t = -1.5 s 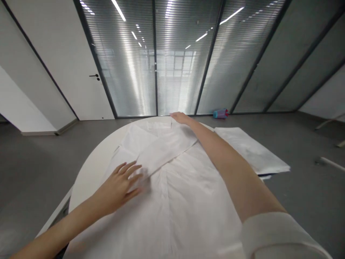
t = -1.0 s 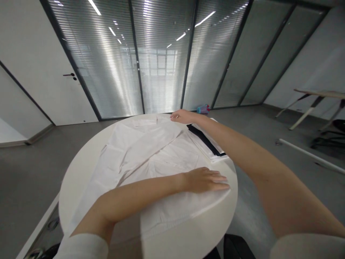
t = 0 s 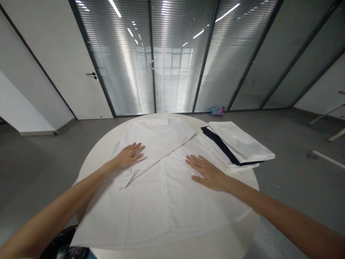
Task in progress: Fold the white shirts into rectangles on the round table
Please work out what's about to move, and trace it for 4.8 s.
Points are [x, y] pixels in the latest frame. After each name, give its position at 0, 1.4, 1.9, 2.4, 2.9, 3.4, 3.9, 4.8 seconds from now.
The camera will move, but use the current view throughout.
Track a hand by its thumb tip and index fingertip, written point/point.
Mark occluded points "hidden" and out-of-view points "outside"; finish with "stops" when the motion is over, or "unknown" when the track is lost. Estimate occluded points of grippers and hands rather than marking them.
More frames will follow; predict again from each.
left hand: [141, 152]/[142, 145] [151, 124]/[150, 120] [148, 124]/[146, 121] [145, 124]/[144, 124] [145, 123]/[143, 121] [145, 122]/[145, 120] [147, 126]/[146, 122] [148, 126]/[148, 122]
right hand: [192, 178]/[185, 161] [193, 178]/[186, 162] [188, 158]/[184, 156] [170, 123]/[170, 121] [164, 122]/[165, 119] [165, 121]/[163, 120] [165, 122]/[163, 122] [159, 122]/[161, 123]

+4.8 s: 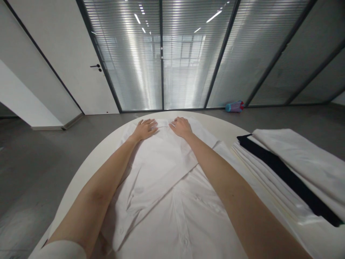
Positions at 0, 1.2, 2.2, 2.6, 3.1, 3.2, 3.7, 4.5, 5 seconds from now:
left hand: [156, 129]/[156, 124] [150, 126]/[146, 122] [150, 126]/[148, 123] [150, 125]/[148, 122] [144, 133]/[143, 130] [140, 145]/[138, 139] [127, 184]/[126, 165] [130, 207]/[132, 179] outside
right hand: [170, 124]/[172, 124] [182, 120]/[188, 119] [176, 122]/[178, 118] [175, 121]/[177, 119] [178, 123]/[178, 123] [180, 127]/[181, 126] [198, 181]/[195, 160] [226, 220]/[212, 185] [224, 226]/[208, 192]

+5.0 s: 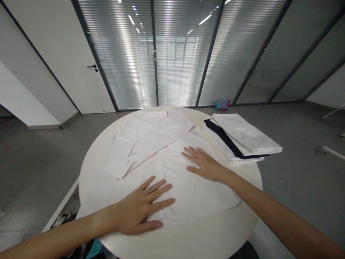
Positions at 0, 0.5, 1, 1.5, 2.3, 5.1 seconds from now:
white button-up shirt: [161, 155] [160, 156] [161, 157] [160, 158] [161, 158] [158, 164]
left hand: [159, 226]/[175, 202] [156, 217]/[155, 220] [160, 221]/[163, 214] [167, 221]/[169, 217] [171, 163]/[176, 161] unknown
right hand: [187, 168]/[181, 153] [190, 216]/[191, 213] [174, 214]/[177, 217] [233, 185]/[240, 189] [205, 169]/[199, 169] [165, 108]/[167, 106]

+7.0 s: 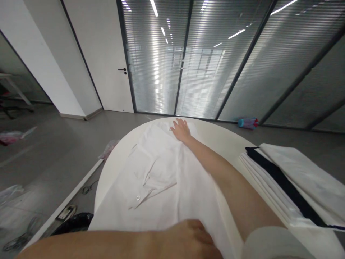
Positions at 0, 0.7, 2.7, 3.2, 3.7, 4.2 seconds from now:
white button-up shirt: [167, 180] [165, 179] [176, 177] [176, 177] [186, 184] [186, 184]
left hand: outside [115, 150]/[117, 157] [183, 131]/[180, 128] [184, 133]/[184, 129] [200, 168]/[204, 159] outside/[193, 231]
right hand: [171, 128]/[172, 123] outside/[92, 241] unknown

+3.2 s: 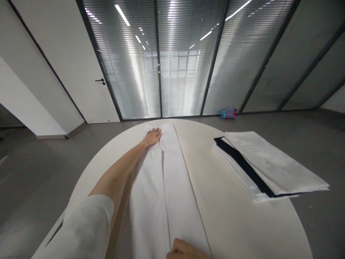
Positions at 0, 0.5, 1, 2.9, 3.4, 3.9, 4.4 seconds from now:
white button-up shirt: [162, 180] [164, 186] [164, 186] [163, 174] [163, 196] [165, 196] [162, 171]
left hand: [162, 135]/[162, 131] [175, 166]/[179, 157] outside/[161, 232] unknown

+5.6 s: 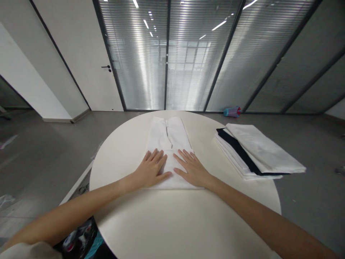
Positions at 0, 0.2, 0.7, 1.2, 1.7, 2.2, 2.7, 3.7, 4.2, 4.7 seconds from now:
white button-up shirt: [170, 153] [170, 153] [160, 156] [161, 150] [167, 160] [167, 164] [171, 158] stops
left hand: [171, 177]/[169, 157] [176, 201]/[176, 170] [147, 171]/[146, 161] [121, 151]/[133, 152] [153, 161]/[158, 153] [128, 211]/[146, 189] [149, 148]/[151, 157] [169, 176]/[170, 156] [162, 161]/[162, 153] [174, 164]/[178, 154]
right hand: [174, 169]/[174, 155] [174, 171]/[173, 156] [196, 151]/[192, 148] [185, 189]/[180, 177] [199, 206]/[189, 182] [200, 198]/[190, 195] [195, 160]/[194, 166] [176, 173]/[174, 155] [182, 142]/[179, 140] [171, 133]/[172, 132]

